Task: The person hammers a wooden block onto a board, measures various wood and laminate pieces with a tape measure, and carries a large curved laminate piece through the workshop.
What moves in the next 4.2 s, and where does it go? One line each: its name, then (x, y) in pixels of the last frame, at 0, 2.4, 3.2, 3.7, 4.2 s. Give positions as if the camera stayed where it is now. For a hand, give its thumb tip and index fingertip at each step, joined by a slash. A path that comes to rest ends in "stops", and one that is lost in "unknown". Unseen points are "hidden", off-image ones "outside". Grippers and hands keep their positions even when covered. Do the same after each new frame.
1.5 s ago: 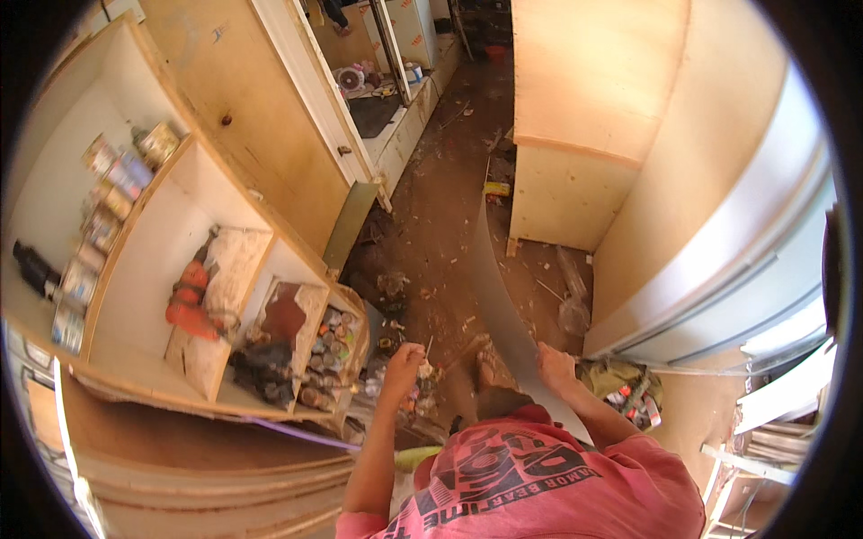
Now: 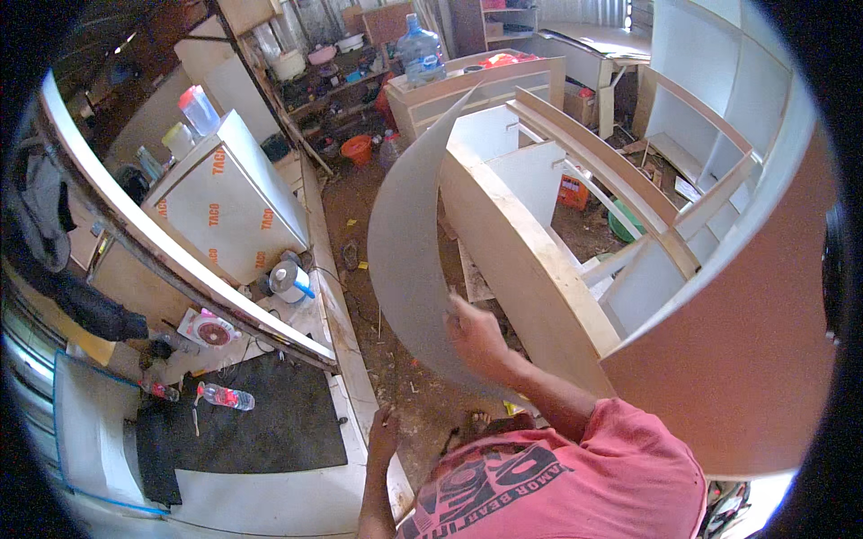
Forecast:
large curved grey laminate sheet: (409, 256) hidden hidden outside outside
left hand: (396, 414)/(390, 406) (412, 97)/(417, 98) (493, 76)/(497, 79) (532, 55)/(536, 56) (548, 3)/(551, 3)

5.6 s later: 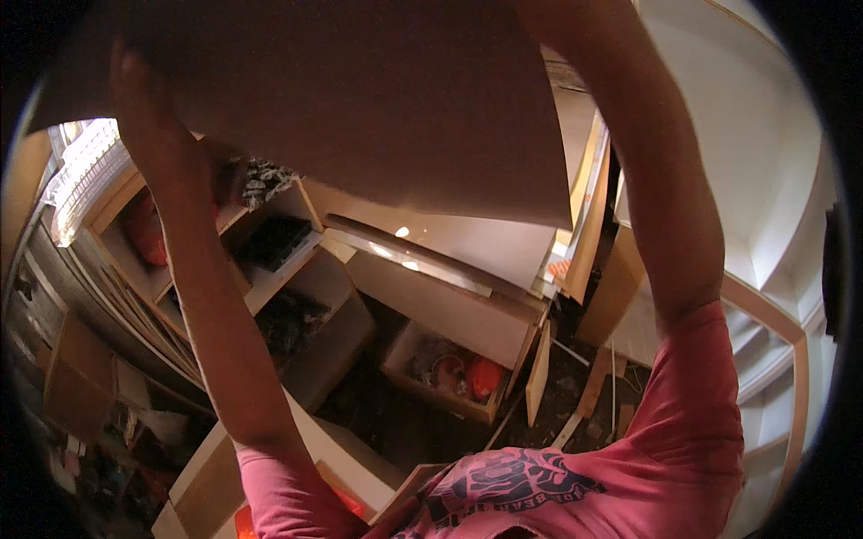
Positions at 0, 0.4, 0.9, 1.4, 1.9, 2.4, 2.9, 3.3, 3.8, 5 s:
large curved grey laminate sheet: (357, 94) (429, 121) (458, 187) (480, 224) (480, 224) hidden hidden hidden hidden hidden
left hand: (154, 62)/(132, 40) outside (432, 264)/(418, 232) (481, 430)/(465, 423) outside outside outside unknown
right hand: outside outside (536, 90)/(537, 96) (497, 271)/(492, 255) (430, 313)/(421, 297) (433, 536)/(431, 538) outside outside unknown

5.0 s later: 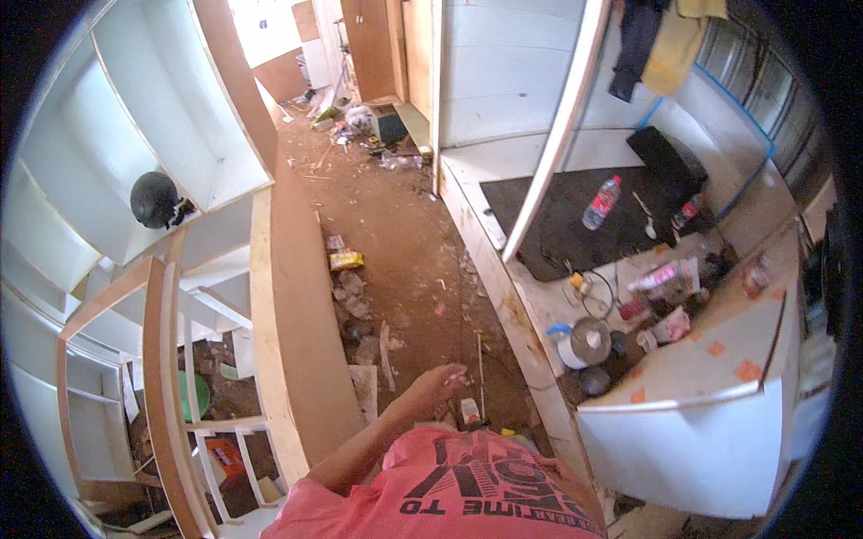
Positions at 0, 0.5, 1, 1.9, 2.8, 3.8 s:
left hand: (463, 379)/(464, 371) (402, 254)/(401, 255) (355, 167)/(357, 172) (314, 97)/(314, 101) (279, 70)/(280, 74) (241, 88)/(242, 92)
right hand: (543, 468)/(540, 461) (485, 280)/(478, 281) (432, 142)/(435, 156) (356, 79)/(358, 86) (305, 57)/(306, 63) (260, 58)/(261, 62)

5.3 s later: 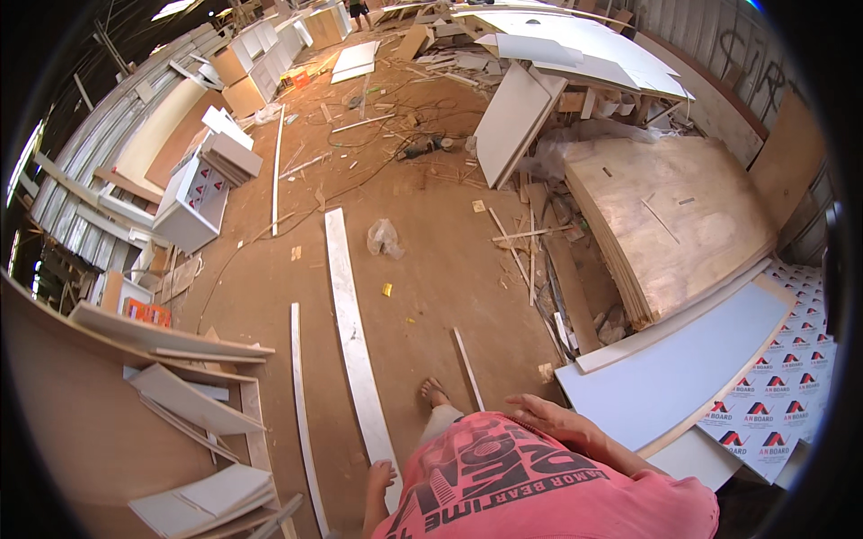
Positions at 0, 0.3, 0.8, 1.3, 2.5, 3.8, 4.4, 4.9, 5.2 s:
grey laminate sheet paired with a pinkish sheet: (537, 50) (537, 50) (537, 50) (537, 50) (513, 36) (561, 15) (548, 9) stops
stack of pinkish-brown laminate sheets: (600, 71) (600, 71) (600, 71) (600, 71) (600, 71) (584, 80) (522, 39) (525, 40) (532, 33)
left hand: (389, 461)/(391, 463) (346, 314)/(350, 318) (347, 256)/(349, 264) (354, 124)/(356, 126) (493, 42)/(497, 50) (555, 18)/(559, 21) (553, 40)/(552, 52) (542, 41)/(545, 50) (519, 23)/(522, 31)
right hand: (514, 416)/(505, 406) (465, 315)/(460, 314) (438, 147)/(439, 157) (423, 83)/(424, 88) (481, 54)/(477, 56) (542, 77)/(546, 86) (477, 37)/(481, 45) (474, 33)/(479, 43) (499, 32)/(505, 42)

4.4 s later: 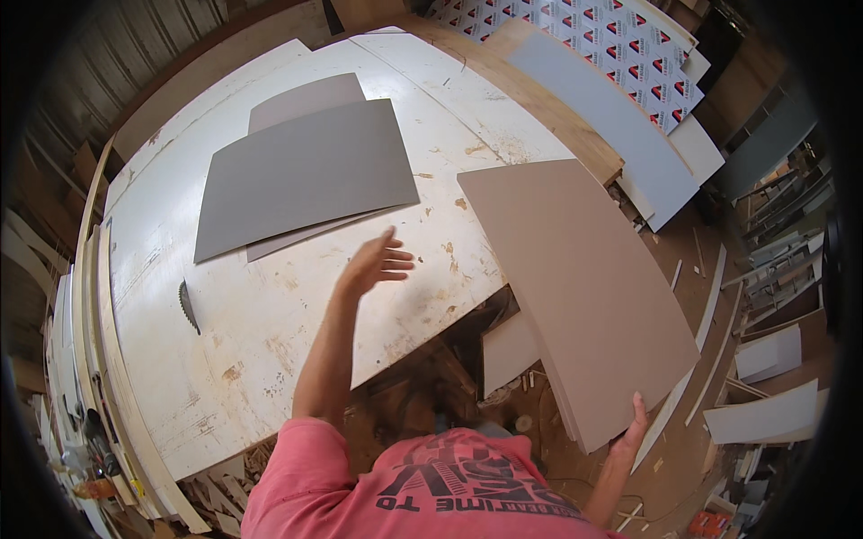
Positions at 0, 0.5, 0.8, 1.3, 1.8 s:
stack of pinkish-brown laminate sheets: (587, 290) (575, 285) (455, 285) (337, 377) (348, 353)
left hand: (390, 227)/(400, 245) (507, 245)/(496, 246) (396, 339)/(381, 332) (340, 455)/(340, 444) (340, 438)/(353, 428)
right hand: (639, 394)/(629, 382) (652, 398)/(636, 386) (633, 343)/(614, 330) (481, 298)/(466, 295) (466, 282)/(461, 255)

